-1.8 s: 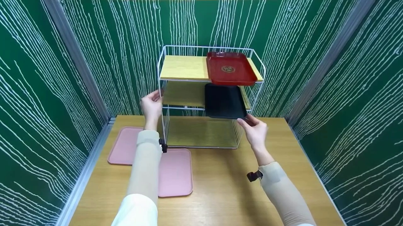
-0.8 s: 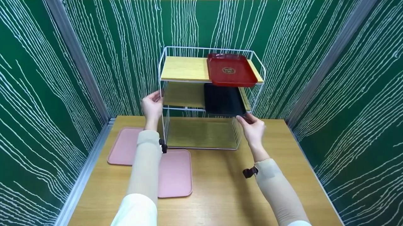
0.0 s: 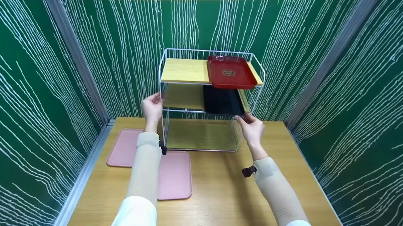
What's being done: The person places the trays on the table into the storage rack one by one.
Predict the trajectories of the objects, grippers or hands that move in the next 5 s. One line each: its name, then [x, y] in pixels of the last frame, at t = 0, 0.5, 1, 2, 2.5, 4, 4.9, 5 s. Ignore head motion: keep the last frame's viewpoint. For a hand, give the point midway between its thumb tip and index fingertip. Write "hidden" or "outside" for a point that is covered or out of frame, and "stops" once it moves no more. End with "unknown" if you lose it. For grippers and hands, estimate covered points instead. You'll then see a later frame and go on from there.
left hand: [171, 95] [171, 95] [171, 95] [168, 95] [158, 144] [162, 180] stops
right hand: [247, 113] [247, 113] [257, 110] [259, 102] stops

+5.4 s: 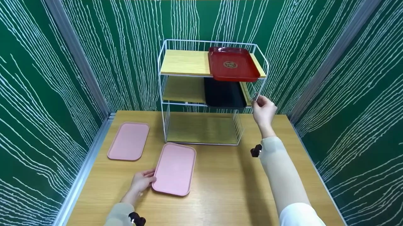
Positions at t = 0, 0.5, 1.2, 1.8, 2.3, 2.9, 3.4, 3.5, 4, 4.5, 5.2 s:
pink rectangular tray: [174, 168] [182, 166] [195, 158] [204, 150] [212, 145] [215, 143] [215, 142] [215, 142] [220, 137] [222, 133] [222, 132]
left hand: [164, 173] [172, 170] [186, 164] [196, 157] [205, 151] [210, 152] [212, 156] [212, 156] [218, 152] [220, 150] [219, 148]

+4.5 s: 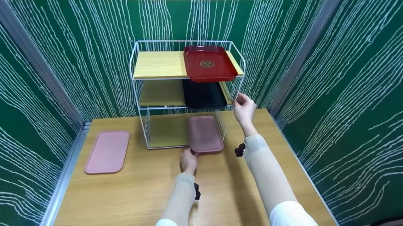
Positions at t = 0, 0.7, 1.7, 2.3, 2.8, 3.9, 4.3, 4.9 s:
left hand: [205, 151] [204, 149] [195, 150] [168, 158] [136, 158] [98, 166] [97, 167] [98, 171]

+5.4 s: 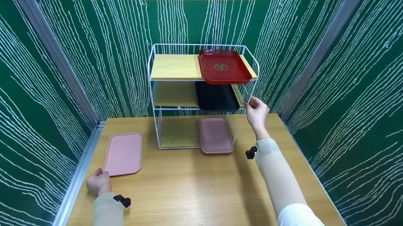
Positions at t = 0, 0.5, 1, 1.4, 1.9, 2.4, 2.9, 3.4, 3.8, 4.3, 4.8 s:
pink rectangular tray: [123, 154] [125, 154] [124, 154] [125, 154] [125, 156] [130, 156] [135, 156] [146, 158] [156, 159] [168, 155] [174, 149]
left hand: [112, 170] [115, 170] [115, 170] [116, 170] [116, 172] [118, 174] [123, 174] [132, 174] [140, 171] [153, 166] [162, 162]

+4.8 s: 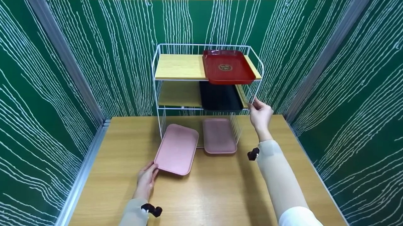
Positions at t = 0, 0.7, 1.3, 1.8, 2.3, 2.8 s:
pink rectangular tray: [177, 149] [179, 143] [181, 139] [182, 138] stops
left hand: [165, 161] [171, 157] [175, 153] [178, 152] [178, 150] [173, 147]

